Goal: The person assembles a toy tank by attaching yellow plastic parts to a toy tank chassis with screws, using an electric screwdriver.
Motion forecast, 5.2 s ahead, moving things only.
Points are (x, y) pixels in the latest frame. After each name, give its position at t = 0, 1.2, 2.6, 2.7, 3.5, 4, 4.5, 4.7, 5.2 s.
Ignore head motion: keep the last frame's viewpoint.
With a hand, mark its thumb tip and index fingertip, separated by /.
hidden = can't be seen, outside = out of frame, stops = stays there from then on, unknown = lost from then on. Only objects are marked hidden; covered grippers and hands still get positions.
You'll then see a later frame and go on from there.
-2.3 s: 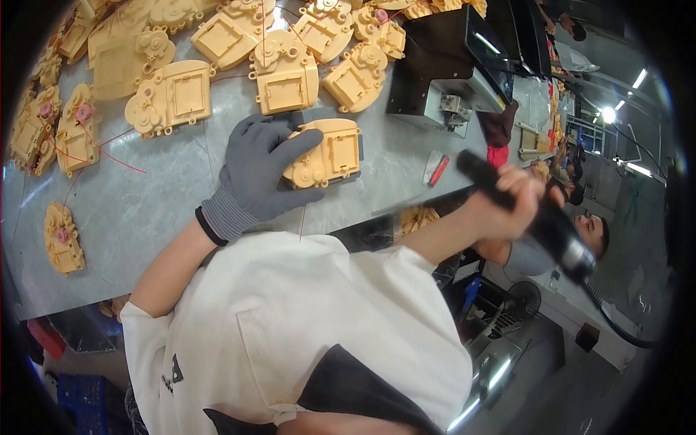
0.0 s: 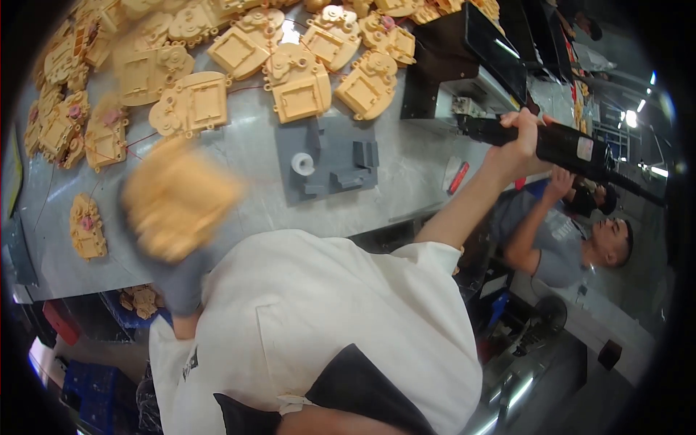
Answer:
black electric screwdriver: (544, 142) (537, 146) (544, 149) (544, 149) (548, 133) (535, 155) (511, 220) (504, 215) (472, 201)
yellow plastic gearbox housing: (87, 226) (338, 167) (334, 172) (344, 175) (374, 157) (322, 153) (315, 96) (320, 130) (334, 150)
gray assembly jig: (328, 159) (328, 159) (328, 159) (328, 159) (328, 159) (334, 153) (327, 117) (330, 136) (334, 140)
left hand: (202, 238)/(165, 186) (368, 197)/(339, 130) (331, 206)/(333, 152) (339, 210)/(336, 159) (371, 189)/(400, 136) (319, 174)/(338, 126) (314, 127)/(327, 72) (317, 155)/(328, 100) (325, 173)/(337, 123)
right hand: (523, 115)/(543, 118) (527, 112)/(559, 127) (532, 117)/(560, 131) (531, 116)/(560, 131) (526, 107)/(556, 117) (514, 128)/(544, 126) (490, 200)/(535, 167) (488, 202)/(546, 162) (409, 171)/(486, 142)

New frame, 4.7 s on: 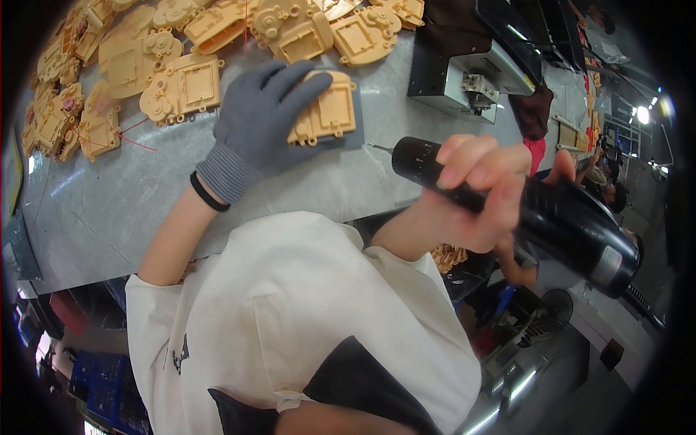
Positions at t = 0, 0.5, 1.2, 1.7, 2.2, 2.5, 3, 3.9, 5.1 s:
black electric screwdriver: (524, 207) (490, 188) (497, 192) (557, 140) (449, 227) (423, 204) (551, 196) (470, 107) (399, 74)
yellow plastic gearbox housing: (321, 109) (334, 128) (327, 129) (332, 128) (343, 126) (340, 124) stops
left hand: (317, 135)/(327, 75) (326, 154)/(338, 100) (317, 163)/(319, 103) (318, 159)/(322, 101) (325, 158)/(333, 101) (326, 157)/(332, 100) (321, 157)/(328, 100) (327, 158)/(316, 88) (334, 166)/(317, 83)
right hand: (508, 191)/(571, 149) (417, 151)/(505, 122) (449, 168)/(534, 133) (534, 110)/(568, 107) (375, 197)/(484, 151) (346, 177)/(430, 138) (525, 148)/(560, 136) (381, 62)/(466, 21) (368, 53)/(374, 55)

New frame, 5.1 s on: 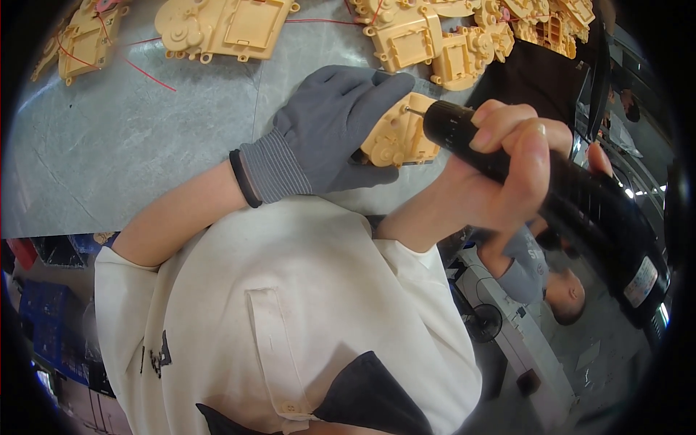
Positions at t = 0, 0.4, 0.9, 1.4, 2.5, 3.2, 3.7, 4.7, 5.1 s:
black electric screwdriver: (555, 190) (555, 191) (554, 203) (545, 262) (533, 227) (519, 238) (516, 237) (571, 214) (577, 246)
yellow plastic gearbox housing: (402, 133) (402, 134) (402, 130) (400, 162) hidden hidden hidden hidden hidden
yellow plastic gearbox housing: (223, 26) (223, 26) (223, 26) (223, 26) (244, 21) (386, 136) (372, 120) (380, 114) (387, 118)
left hand: (375, 166)/(408, 79) (377, 165)/(407, 77) (384, 158)/(401, 67) (378, 176)/(378, 77) (201, 76)/outside (374, 163)/(416, 100) (352, 152)/(417, 91) (357, 148)/(392, 77) (364, 154)/(393, 80)
right hand: (543, 149)/(537, 143) (540, 143)/(540, 135) (534, 144)/(590, 137) (564, 309)/(600, 265) (552, 240)/(576, 206) (533, 243)/(548, 221) (531, 244)/(544, 219) (571, 192)/(586, 196) (585, 219)/(595, 224)

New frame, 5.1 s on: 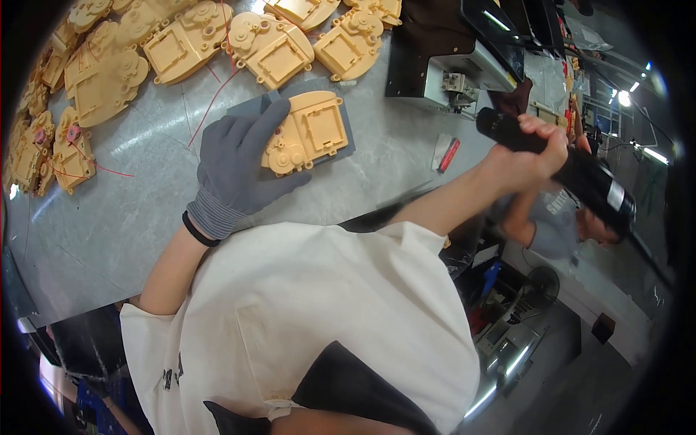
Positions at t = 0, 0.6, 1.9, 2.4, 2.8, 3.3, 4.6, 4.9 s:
black electric screwdriver: (563, 165) (511, 218) (544, 191) (528, 162) (420, 248) (365, 247) (481, 141) (428, 98)
right hand: (555, 131)/(575, 132) (508, 202)/(557, 164) (546, 173)/(565, 145) (515, 137)/(548, 122) (361, 236)/(465, 181) (320, 223)/(370, 172) (408, 88)/(504, 23) (356, 66)/(447, 4)

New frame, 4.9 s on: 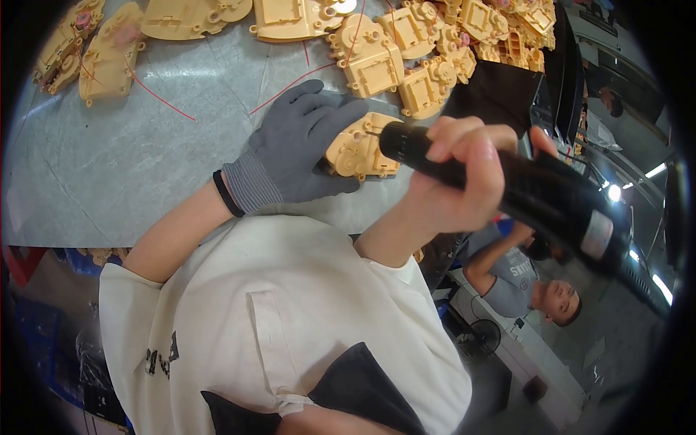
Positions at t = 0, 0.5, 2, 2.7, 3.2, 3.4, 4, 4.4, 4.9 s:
black electric screwdriver: (513, 183) (500, 181) (524, 180) (521, 181) (521, 179) (519, 177) (520, 174) (520, 175) (520, 204)
left hand: (349, 178)/(367, 102) (346, 163)/(366, 114) (353, 168)/(362, 104) (348, 162)/(365, 112) (349, 164)/(366, 117) (349, 164)/(367, 116) (348, 164)/(368, 114) (350, 161)/(369, 112) (355, 142)/(367, 123)
right hand: (491, 147)/(544, 122) (529, 183)/(566, 145) (504, 147)/(550, 116) (503, 147)/(549, 121) (501, 146)/(548, 121) (502, 145)/(547, 121) (497, 139)/(541, 115) (499, 142)/(541, 115) (535, 196)/(588, 159)

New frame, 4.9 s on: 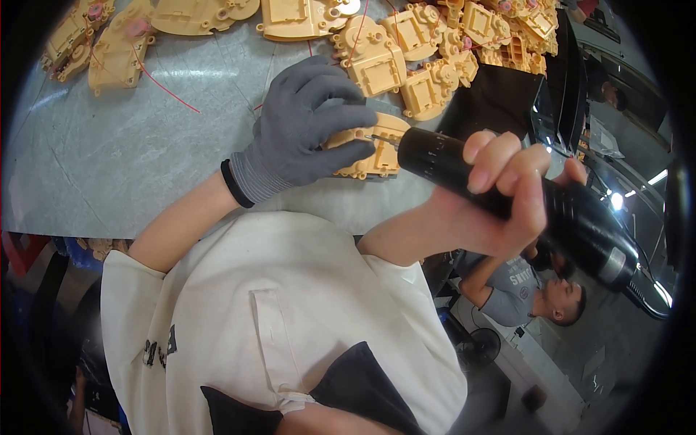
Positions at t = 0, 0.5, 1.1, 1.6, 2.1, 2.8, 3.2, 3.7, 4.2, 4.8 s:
black electric screwdriver: (522, 201) (523, 206) (520, 207) (521, 209) (536, 201) (523, 181) (513, 176) (511, 166) (515, 221) (502, 260)
yellow plastic gearbox housing: (369, 146) (371, 146) (369, 146) (371, 146) (369, 146) (366, 143) (365, 145) (371, 145) (102, 260) hidden
yellow housing with pink gear: (121, 46) (121, 46) (121, 46) (121, 46) (121, 46) (121, 46) (121, 46) (121, 46) (121, 46) (109, 71)
left hand: (357, 141)/(370, 121) (355, 144)/(367, 124) (354, 144)/(367, 127) (359, 147)/(363, 132) (356, 158)/(373, 100) (360, 171)/(365, 99) (359, 173)/(365, 99) (369, 158)/(370, 94) (98, 267)/(89, 265) (132, 84)/(77, 68)
right hand: (537, 192)/(589, 155) (542, 202)/(591, 163) (540, 205)/(588, 167) (535, 205)/(586, 169) (511, 159)/(557, 134) (497, 142)/(543, 119) (454, 108)/(519, 105) (477, 122)/(523, 104) (541, 226)/(549, 213) (510, 250)/(528, 239)

